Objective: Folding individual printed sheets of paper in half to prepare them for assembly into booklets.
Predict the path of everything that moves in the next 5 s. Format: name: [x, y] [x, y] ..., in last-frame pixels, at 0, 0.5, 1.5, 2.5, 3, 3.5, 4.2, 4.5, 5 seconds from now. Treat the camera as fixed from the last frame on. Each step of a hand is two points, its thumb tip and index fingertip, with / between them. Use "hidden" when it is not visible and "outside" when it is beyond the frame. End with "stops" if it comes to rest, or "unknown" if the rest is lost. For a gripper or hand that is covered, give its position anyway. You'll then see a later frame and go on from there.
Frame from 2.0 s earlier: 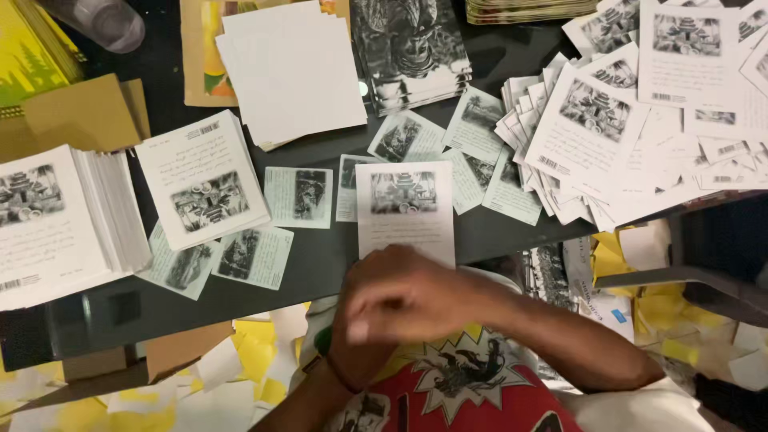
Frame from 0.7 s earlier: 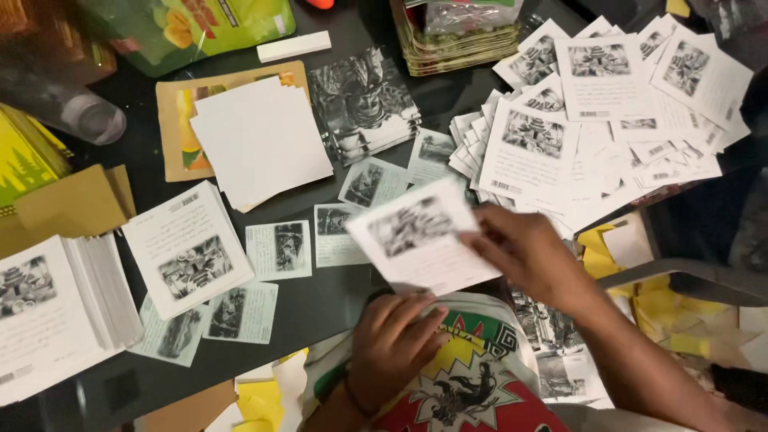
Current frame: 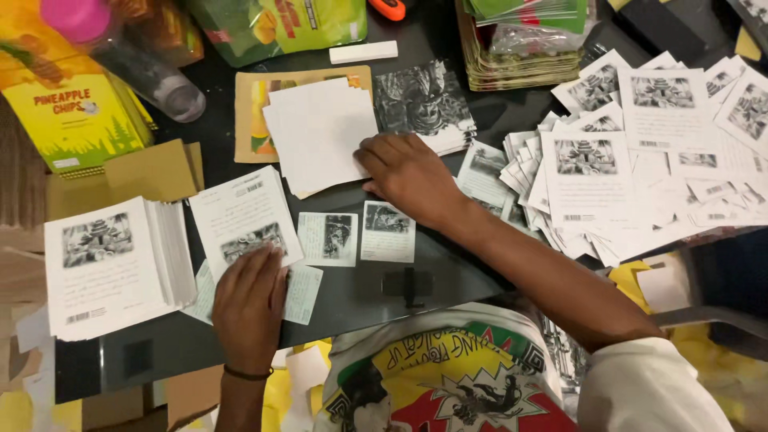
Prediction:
printed temple sticker sheet: [244, 223] [252, 231] [425, 274] [421, 257] [418, 252] [420, 249] [424, 248] [422, 248] [411, 243]
blank white adhesive sheet with yellow backing: [324, 137] [331, 134] [436, 214] stops
left hand: [284, 269]/[279, 253] [267, 266]/[270, 260] [461, 304]/[423, 255] [452, 304]/[451, 293] [455, 304]/[451, 292] [452, 304]/[451, 292] [446, 296]/[451, 291] [443, 294]/[449, 289] [404, 289]/[405, 288]
right hand: [369, 186]/[361, 155] [354, 172]/[370, 171] [449, 287]/[455, 277] [451, 300]/[453, 296] [453, 297]/[455, 288] [452, 295]/[454, 289] [448, 295]/[455, 290] [447, 296]/[453, 291] [498, 279]/[479, 284]

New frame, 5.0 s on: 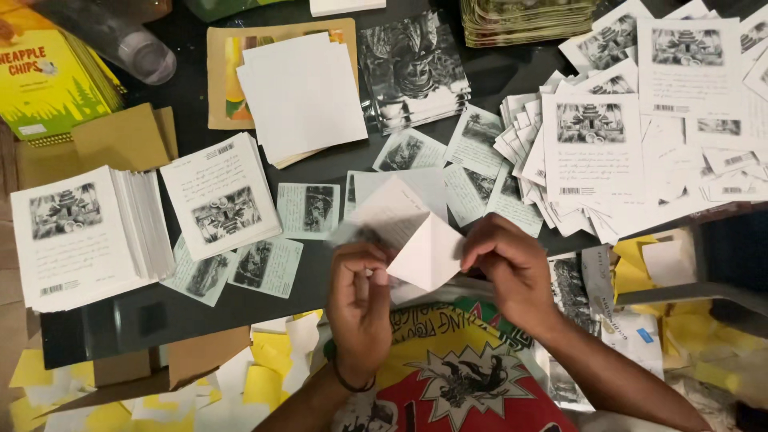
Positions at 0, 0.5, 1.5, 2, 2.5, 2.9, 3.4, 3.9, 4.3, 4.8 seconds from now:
printed temple sticker sheet: [390, 222] [380, 271] [462, 355] [442, 357] [438, 299] [419, 251] [423, 228] [415, 210] stops
left hand: [383, 270]/[384, 269] [427, 295]/[424, 291] [427, 290]/[423, 295] [422, 282]/[434, 248] [339, 258]/[328, 230] [378, 259]/[368, 243] [375, 228]/[374, 221] [369, 211]/[367, 198] stops
right hand: [487, 259]/[466, 265] [434, 300]/[434, 266] [448, 293]/[456, 290] [505, 367]/[514, 351] [474, 251]/[481, 248] [457, 208]/[448, 193] [460, 194]/[454, 182] [446, 180]/[443, 172] [445, 177]/[440, 170] [441, 175]/[438, 169]

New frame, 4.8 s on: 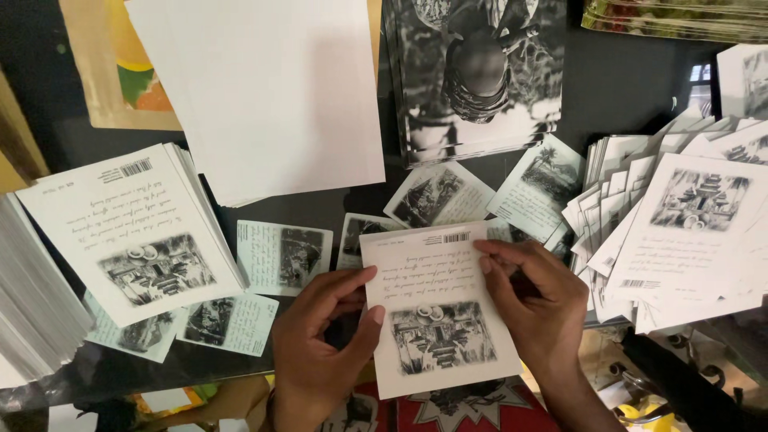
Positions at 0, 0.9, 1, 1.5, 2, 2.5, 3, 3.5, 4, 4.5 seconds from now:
printed temple sticker sheet: [442, 312] [439, 307] [439, 307] [442, 305] [443, 304] [455, 288] hidden hidden hidden [412, 346]
white backing paper: hidden hidden hidden hidden hidden [449, 352] [445, 295] [403, 348] [421, 308] [686, 332]
left hand: [377, 307]/[371, 270] [373, 301]/[370, 266] [374, 303]/[370, 266] [374, 299]/[366, 248] [378, 301]/[363, 235] [396, 291]/[435, 293] [389, 335]/[374, 294] [391, 389]/[390, 383] [386, 420]/[403, 392] [384, 416]/[401, 396]
right hand: [484, 259]/[481, 245] [483, 256]/[479, 241] [482, 259]/[480, 241] [482, 259]/[480, 237] [485, 263]/[491, 223] [477, 312]/[483, 258] [576, 315]/[567, 293] [445, 347]/[446, 307] [470, 272]/[484, 263] outside

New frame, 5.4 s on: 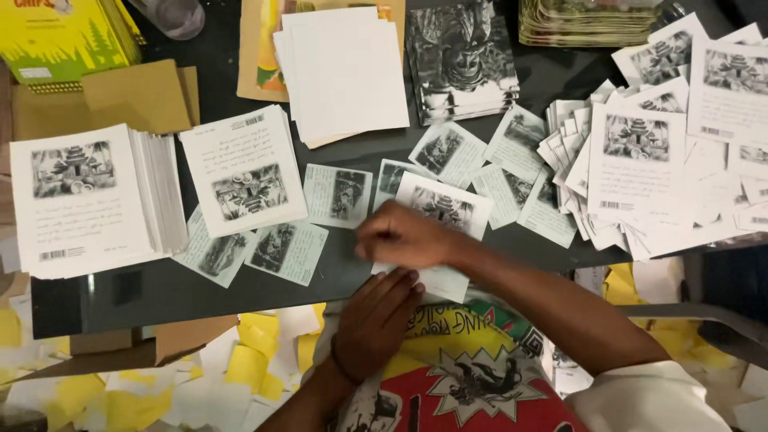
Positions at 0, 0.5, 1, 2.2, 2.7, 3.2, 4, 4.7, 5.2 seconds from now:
printed temple sticker sheet: [437, 230] [436, 232] [433, 235] [446, 241] [422, 166] [434, 160] [437, 160] [445, 162] [472, 167]
black-and-white portrait photo: [462, 58] [462, 58] [462, 61] [472, 170] stops
left hand: [411, 304]/[422, 289] [421, 297]/[427, 284] [438, 283]/[458, 307] [420, 208]/[438, 182] [475, 179]/[473, 161] [489, 183]/[486, 169] [485, 186]/[486, 180] [481, 191]/[481, 192] [447, 199]/[440, 210]
right hand: [358, 249]/[385, 262] [445, 187]/[442, 209] [457, 105]/[453, 98] [490, 229]/[488, 222] [470, 214]/[467, 189] [484, 192]/[479, 194] [480, 198]/[481, 201] [479, 201]/[480, 203] [519, 211]/[501, 212]

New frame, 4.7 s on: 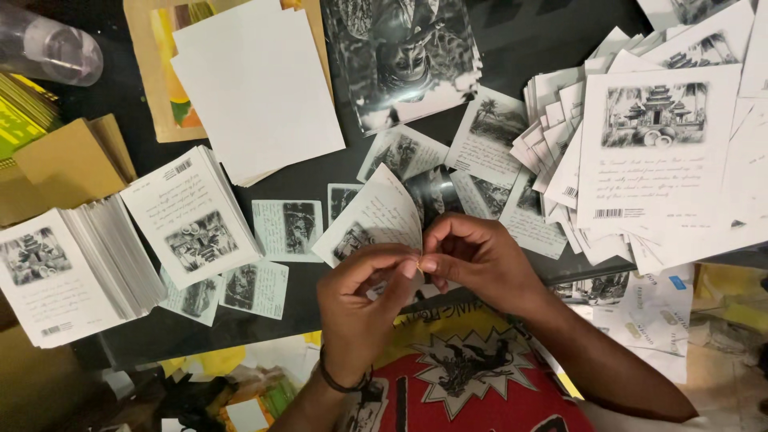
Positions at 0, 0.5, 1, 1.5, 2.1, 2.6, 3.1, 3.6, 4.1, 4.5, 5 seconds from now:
printed temple sticker sheet: [374, 223] [404, 233] [407, 326] [480, 295] [449, 287] [430, 254] [430, 240] [428, 238] [427, 237] [429, 266] [395, 256]
blank white adhesive sheet with yellow backing: hidden [429, 262] [444, 296] [400, 305] [361, 315] hidden hidden hidden hidden hidden [392, 212]
black-and-white portrait photo: [434, 194] [434, 194] [434, 194] [434, 194] [434, 194] [434, 194] hidden hidden hidden hidden [416, 223]
left hand: [413, 264]/[418, 258] [361, 298]/[360, 303] [334, 316]/[335, 303] [448, 328]/[432, 268] [350, 267]/[354, 229] [374, 245]/[374, 223] [372, 228]/[372, 208] [367, 225]/[369, 208] [368, 221]/[365, 191] [397, 223]/[404, 189] [379, 282]/[362, 278]
right hand: [421, 265]/[426, 260] [469, 273]/[441, 286] [458, 325]/[467, 311] [537, 240]/[540, 234] [467, 227]/[481, 239] [477, 221]/[483, 208] [480, 207]/[480, 195] [477, 204]/[479, 194] [470, 199]/[464, 176] [462, 227]/[466, 173] [425, 263]/[433, 240]

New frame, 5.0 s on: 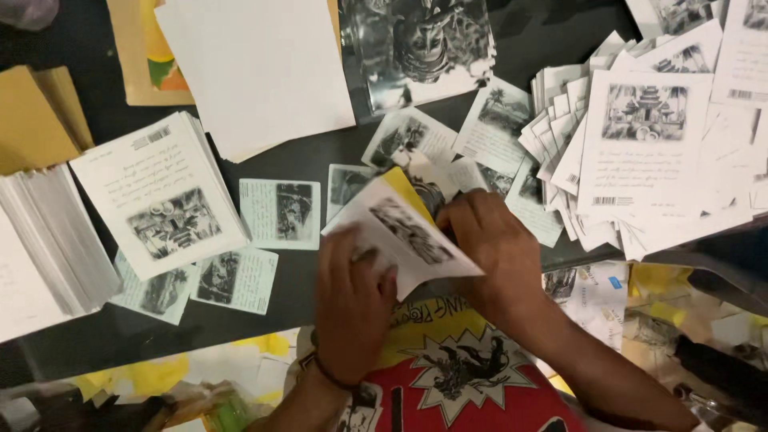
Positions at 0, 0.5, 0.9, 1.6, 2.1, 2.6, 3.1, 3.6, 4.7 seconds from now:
printed temple sticker sheet: [402, 238] [404, 225] [405, 219] [408, 246] [541, 231] [663, 133] stops
blank white adhesive sheet with yellow backing: [406, 190] [230, 359] hidden hidden hidden hidden hidden hidden hidden
printed temple sticker sheet: [156, 196] [156, 196] [156, 196] [156, 196] [156, 196] [169, 190] [169, 199] [167, 217] [352, 255]
blank white adhesive sheet: [259, 70] [259, 70] [259, 70] [259, 70] [259, 70] [259, 70] [261, 66] [387, 129] [407, 194]
left hand: [391, 262]/[374, 257] [396, 306]/[395, 270] [390, 297]/[401, 268] [397, 302]/[402, 291] [461, 320]/[461, 297] [236, 243]/[211, 215] [209, 249]/[211, 237] [166, 294]/[157, 291] [397, 267]/[390, 247]
right hand: [433, 245]/[446, 220] [360, 304]/[348, 290] [379, 254]/[399, 262] [341, 129]/[384, 153] [603, 224]/[593, 190] [415, 138]/[420, 115] [306, 116]/[302, 122] [426, 202]/[408, 185] [407, 295]/[400, 267]

